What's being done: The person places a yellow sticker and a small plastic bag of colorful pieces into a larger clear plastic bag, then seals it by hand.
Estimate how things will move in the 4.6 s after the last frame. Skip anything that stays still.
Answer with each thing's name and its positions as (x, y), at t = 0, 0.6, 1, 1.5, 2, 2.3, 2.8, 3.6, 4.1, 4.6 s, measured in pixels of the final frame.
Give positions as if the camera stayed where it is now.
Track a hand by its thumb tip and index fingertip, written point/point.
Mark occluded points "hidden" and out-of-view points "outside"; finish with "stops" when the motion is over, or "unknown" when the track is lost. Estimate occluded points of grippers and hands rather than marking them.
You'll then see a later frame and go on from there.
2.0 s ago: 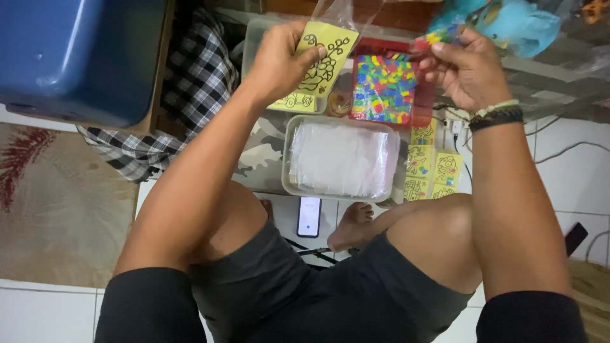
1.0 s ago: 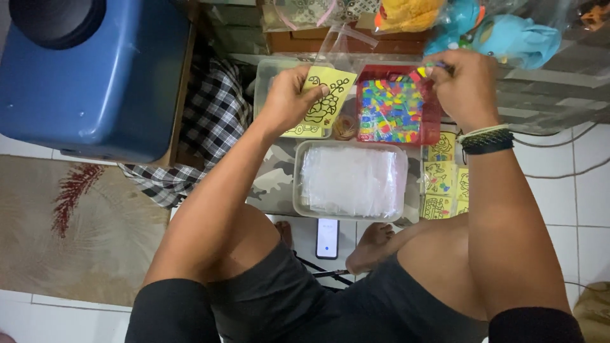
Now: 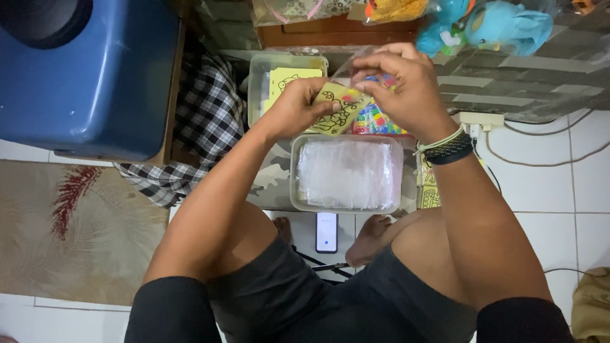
yellow card with flower drawing: (337, 110) (330, 98) (336, 103) (326, 110) (322, 115) (325, 107) (298, 94) (298, 89) stops
clear plastic bag: (344, 93) (336, 82) (340, 89) (330, 92) (327, 101) (329, 95) (300, 87) stops
small packet of colorful pieces: (364, 89) (352, 79) (355, 83) (335, 88) (334, 99) (318, 124) (291, 111) stops
left hand: (335, 109)/(343, 101) (329, 98)/(341, 88) (328, 107)/(340, 86) (318, 98)/(325, 83) (320, 104)/(330, 86) (318, 101)/(321, 97) (286, 86)/(284, 87) (288, 84)/(294, 75) (287, 83)/(281, 90) (284, 82)/(278, 90)
right hand: (361, 87)/(356, 68) (372, 65)/(381, 33) (371, 59)/(371, 61) (353, 76)/(352, 56) (338, 109)/(342, 93) (346, 88)/(347, 84) (345, 139)/(337, 130) (336, 137)/(338, 131) (344, 115)/(340, 112) (336, 114)/(341, 112)

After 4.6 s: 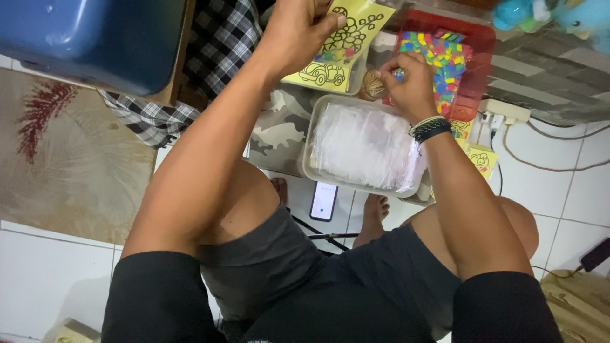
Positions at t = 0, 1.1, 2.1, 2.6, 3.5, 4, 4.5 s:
yellow card with flower drawing: (353, 32) (439, 62) (484, 49) (497, 63) (478, 59) (474, 53) (467, 62)
clear plastic bag: (356, 29) (454, 44) (507, 27) (522, 30) (499, 28) (483, 41) (467, 62)
small packet of colorful pieces: (337, 56) (394, 81) (417, 79) (432, 78) (415, 80) (415, 72) (412, 82)
wooden toothpick: (379, 74) (467, 26) hidden hidden hidden hidden hidden
left hand: (338, 20)/(329, 30) (394, 53)/(388, 55) (427, 27)/(436, 15) (425, 1)/outside (412, 23)/(425, 10) (413, 22)/(420, 14) (407, 37)/(402, 38)
right hand: (378, 75)/(384, 73) (479, 15)/(498, 3) (469, 28)/(471, 25) (499, 15)/(475, 34) (453, 46)/(472, 13) (457, 38)/(464, 25) (457, 42)/(462, 39)

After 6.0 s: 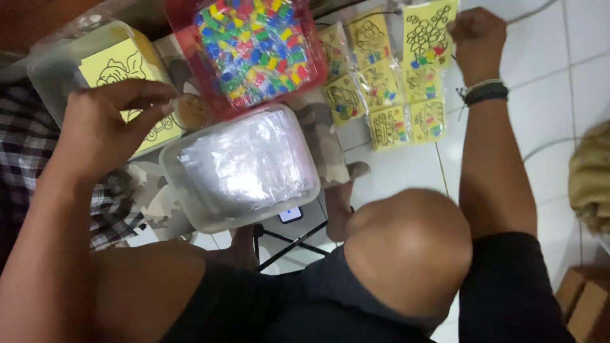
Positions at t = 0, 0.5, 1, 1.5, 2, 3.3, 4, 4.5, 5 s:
yellow card with flower drawing: (428, 36) (392, 52) (384, 44) (347, 54) stops
clear plastic bag: (428, 36) (392, 52) (384, 44) (347, 54) stops
small packet of colorful pieces: (428, 58) (398, 68) (392, 64) (373, 61) hidden hidden hidden hidden hidden
clear plastic bag: hidden hidden hidden hidden hidden (103, 94) (94, 129) (3, 62) outside
left hand: (165, 110)/(166, 93) (153, 133)/(153, 111) (149, 128)/(149, 104) (143, 129)/(143, 120) (133, 145)/(134, 135) (106, 122)/(104, 107) (110, 117)/(97, 93) (54, 102)/(40, 81) (8, 119)/outside
right hand: (453, 26)/(457, 24) (407, 41)/(425, 41) (405, 43)/(400, 37) outside (259, 149)/(259, 130) (130, 84)/(119, 78) (70, 152)/(12, 115) (36, 68)/(6, 53) (182, 73)/(161, 50)

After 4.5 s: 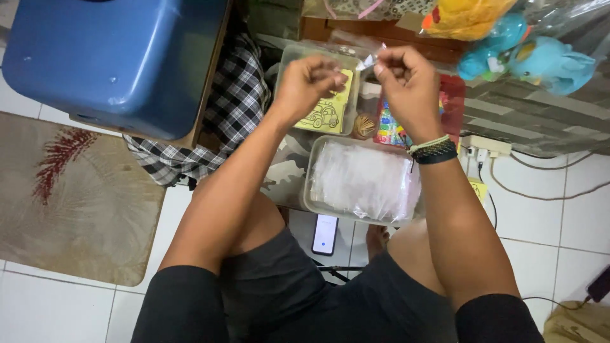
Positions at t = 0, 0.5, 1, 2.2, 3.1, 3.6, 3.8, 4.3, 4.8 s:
clear plastic bag: (355, 55) (322, 47) (314, 40) (380, 139) (369, 139) (370, 136) (363, 143) (369, 120) (363, 113)
yellow card with fish drawing: (340, 82) (340, 82) (340, 82) (416, 90) (371, 127) (354, 149) (343, 160) (351, 139) (347, 132)
left hand: (340, 81)/(340, 69) (309, 72)/(310, 59) (311, 63)/(310, 53) (369, 144)/(371, 134) (366, 144)/(364, 133) (367, 142)/(366, 134) (366, 143)/(370, 132) (356, 135)/(360, 127) (349, 127)/(351, 120)
right hand: (378, 70)/(378, 58) (341, 107)/(339, 88) (367, 76)/(369, 77) (461, 96)/(475, 84) (404, 115)/(413, 105) (385, 141)/(389, 125) (374, 147)/(378, 144) (425, 118)/(425, 114) (406, 139)/(406, 136)

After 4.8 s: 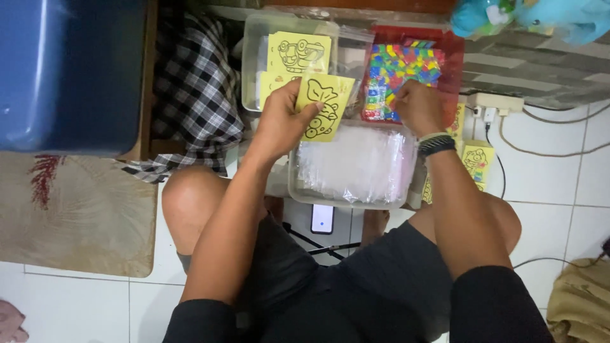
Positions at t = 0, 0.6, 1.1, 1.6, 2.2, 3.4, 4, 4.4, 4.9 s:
clear plastic bag: (332, 88) (347, 101) (345, 98) (345, 98) (350, 112) (351, 110) (326, 79) stops
yellow card with fish drawing: (323, 108) (339, 117) (337, 115) (337, 114) (339, 124) (345, 125) (320, 93) stops
small packet of colorful pieces: (393, 99) (423, 59) (420, 79) (404, 78) (394, 97) (359, 122) (336, 89) stops
left hand: (317, 107)/(319, 97) (330, 119)/(336, 112) (332, 116)/(336, 108) (329, 115)/(334, 100) (329, 127)/(338, 112) (337, 128)/(344, 117) (316, 94)/(319, 82) stops
right hand: (399, 104)/(399, 101) (442, 69)/(445, 57) (439, 69)/(435, 69) (420, 85)/(430, 83) (403, 84)/(404, 80) (371, 110)/(374, 104) (362, 111)/(358, 100) (343, 122)/(343, 117) (357, 101)/(353, 99)

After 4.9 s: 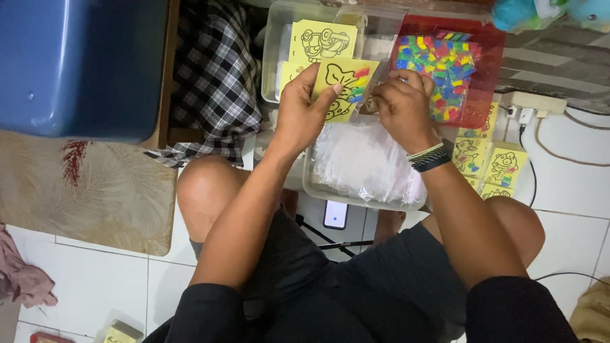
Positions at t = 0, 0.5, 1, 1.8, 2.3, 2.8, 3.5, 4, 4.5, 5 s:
clear plastic bag: (349, 74) (350, 74) (349, 77) (351, 78) (372, 96) (373, 102) (372, 94) (375, 100) (367, 103) (370, 107)
yellow card with fish drawing: (342, 90) (343, 89) (343, 93) (344, 92) (362, 110) (363, 118) (365, 109) (368, 108) (360, 117) (367, 114)
small packet of colorful pieces: (357, 86) (359, 86) (360, 90) (359, 90) (370, 113) (373, 120) (377, 111) (374, 118) (372, 126) (369, 133)
wooden toothpick: hidden hidden hidden (389, 91) (429, 62) (383, 93) hidden hidden hidden hidden
left hand: (336, 91)/(338, 76) (338, 91)/(340, 75) (338, 90)/(342, 78) (339, 91)/(342, 76) (351, 114)/(357, 102) (354, 119)/(360, 110) (355, 113)/(362, 100) (370, 112)/(373, 84) (357, 98)/(364, 86) (358, 108)/(343, 37)
right hand: (378, 97)/(374, 95) (379, 97)/(378, 89) (375, 96)/(376, 93) (393, 83)/(392, 77) (451, 60)/(470, 51) (395, 92)/(404, 85) (404, 92)/(426, 44) (399, 96)/(404, 96) (384, 99)/(387, 97) (404, 85)/(402, 90)

